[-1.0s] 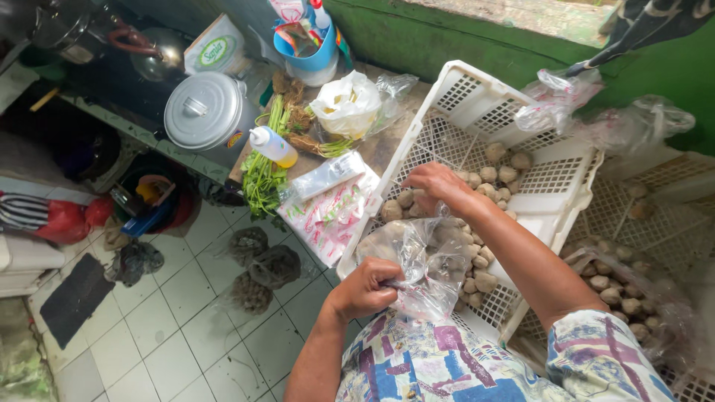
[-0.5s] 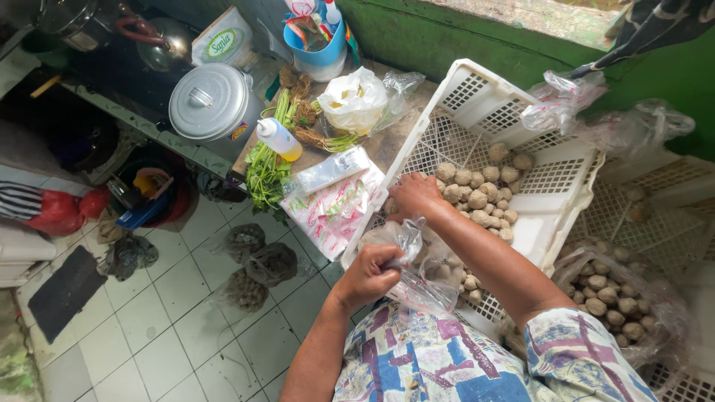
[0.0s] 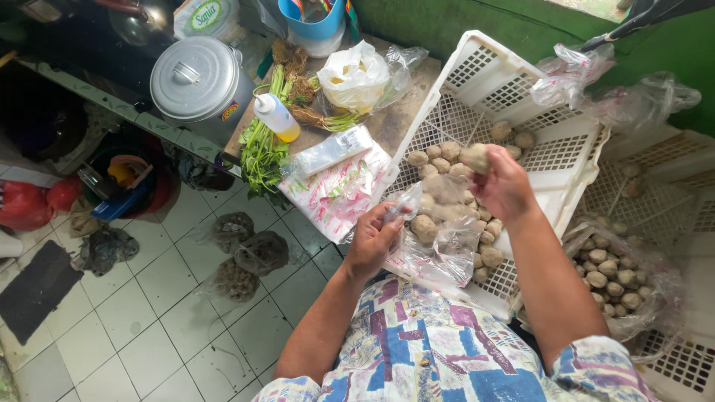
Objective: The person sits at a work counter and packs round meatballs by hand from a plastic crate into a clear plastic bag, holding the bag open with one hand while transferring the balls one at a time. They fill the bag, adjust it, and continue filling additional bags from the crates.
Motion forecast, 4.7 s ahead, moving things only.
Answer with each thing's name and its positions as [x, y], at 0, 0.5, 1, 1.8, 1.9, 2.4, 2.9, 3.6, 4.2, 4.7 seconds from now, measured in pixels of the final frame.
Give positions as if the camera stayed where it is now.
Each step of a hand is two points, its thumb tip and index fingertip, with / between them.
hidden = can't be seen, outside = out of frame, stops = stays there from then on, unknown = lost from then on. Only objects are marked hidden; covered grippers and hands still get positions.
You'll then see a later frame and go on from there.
clear plastic bag: [436, 237] [426, 224] [428, 228] [430, 229] [429, 229] [421, 227] [421, 231] [423, 231] [458, 165] [457, 153]
large round meatball: [475, 157] [415, 246] [435, 250] [440, 253] [439, 252] [439, 251] [440, 251] [442, 252] hidden hidden
large round meatball: hidden hidden hidden [466, 174] [480, 173] [444, 195] [405, 220] [408, 220] hidden hidden
left hand: [401, 222]/[409, 211] [381, 213]/[400, 203] [375, 210]/[394, 207] [381, 211]/[396, 198] [380, 211]/[395, 194] [379, 237]/[381, 207] [380, 237]/[376, 214] [382, 240]/[381, 216] [403, 154]/[398, 127] [421, 191]/[423, 158]
right hand: [487, 147]/[477, 146] [427, 253]/[412, 238] [417, 159]/[418, 140] [462, 163]/[453, 168] [482, 157]/[465, 161] [394, 245]/[382, 218] [445, 179]/[437, 159] [475, 174]/[482, 160] [536, 155]/[523, 146] [424, 258]/[415, 239]

